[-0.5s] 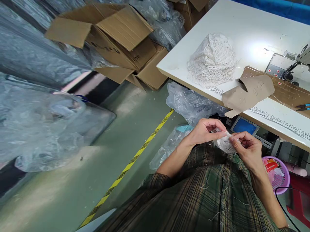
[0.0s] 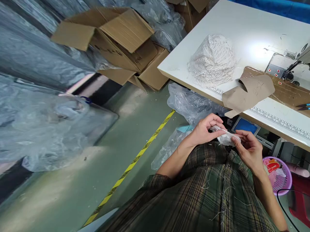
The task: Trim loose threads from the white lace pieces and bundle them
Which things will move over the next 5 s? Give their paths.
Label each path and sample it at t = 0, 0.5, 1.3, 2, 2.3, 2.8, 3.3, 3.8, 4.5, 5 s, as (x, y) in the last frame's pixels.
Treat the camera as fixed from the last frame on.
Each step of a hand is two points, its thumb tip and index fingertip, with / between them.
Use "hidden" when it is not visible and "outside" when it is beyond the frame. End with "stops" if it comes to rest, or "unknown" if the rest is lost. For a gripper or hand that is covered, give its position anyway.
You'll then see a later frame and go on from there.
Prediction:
single white lace piece: (227, 137) (227, 137) (230, 136) (235, 136) (232, 136) (228, 138) (226, 138) (226, 137) (224, 138) (194, 82)
blue thread snips: (304, 107) (304, 107) (304, 107) (304, 107) (309, 107) (298, 118) (241, 131) (239, 130) (306, 114) (306, 114)
left hand: (226, 133)/(221, 124) (226, 131)/(220, 123) (238, 133)/(236, 117) (246, 135)/(244, 116) (244, 131)/(242, 115) (238, 132)/(237, 117) (238, 133)/(236, 117) (237, 131)/(236, 117) (234, 128)/(230, 116) (185, 101)/(191, 101)
right hand: (232, 138)/(234, 132) (235, 137)/(235, 133) (241, 130)/(232, 124) (251, 129)/(247, 129) outside/(309, 103) (296, 120)/(291, 129) (244, 131)/(241, 143) (239, 129)/(238, 139) (227, 138)/(228, 119) (188, 54)/(194, 69)

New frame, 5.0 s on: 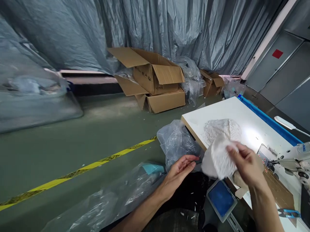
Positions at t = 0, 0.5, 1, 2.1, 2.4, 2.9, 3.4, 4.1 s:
stack of white lace pieces: (222, 130) (222, 130) (221, 137) (201, 198) (231, 179) (237, 161) (237, 160) (240, 165)
brown paper pattern piece: (240, 184) (240, 184) (240, 184) (240, 184) (240, 184) (261, 187) (261, 184) (266, 185)
left hand: (198, 161)/(198, 159) (203, 164)/(201, 161) (220, 143)/(214, 135) (214, 212)/(228, 190) (242, 194)/(250, 194) (248, 166)/(251, 167) (247, 163)/(250, 165) (255, 175)/(251, 168)
right hand: (227, 145)/(219, 145) (246, 116)/(246, 115) (223, 126)/(223, 124) (228, 194)/(219, 193) (248, 201)/(254, 188) (249, 201)/(243, 198) (244, 195)/(238, 189) (258, 196)/(252, 200)

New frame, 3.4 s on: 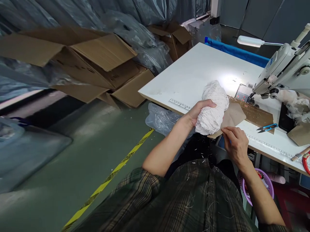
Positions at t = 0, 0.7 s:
left hand: (215, 106)/(224, 107) (222, 112)/(222, 108)
right hand: (223, 132)/(219, 130) (227, 127)/(228, 133)

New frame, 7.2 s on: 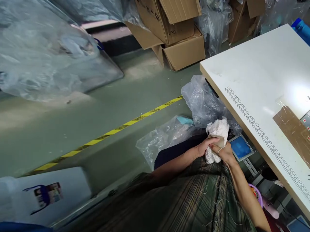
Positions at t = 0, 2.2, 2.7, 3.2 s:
stack of white lace pieces: (217, 140) hidden hidden (231, 156)
brown paper pattern piece: (217, 143) hidden hidden (229, 168)
right hand: (209, 145)/(213, 142) (299, 205)/(289, 186) outside outside

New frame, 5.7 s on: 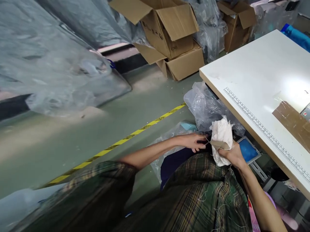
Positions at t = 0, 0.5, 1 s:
stack of white lace pieces: (221, 140) (221, 138) (213, 127)
brown paper pattern piece: (219, 145) (221, 142) (216, 131)
thin pale tying band: (212, 140) (221, 141) (215, 132)
left hand: (207, 146)/(207, 143) (226, 148)/(226, 142) (222, 132)/(220, 134)
right hand: (217, 148)/(220, 143) (231, 138)/(223, 136) (207, 146)/(210, 143)

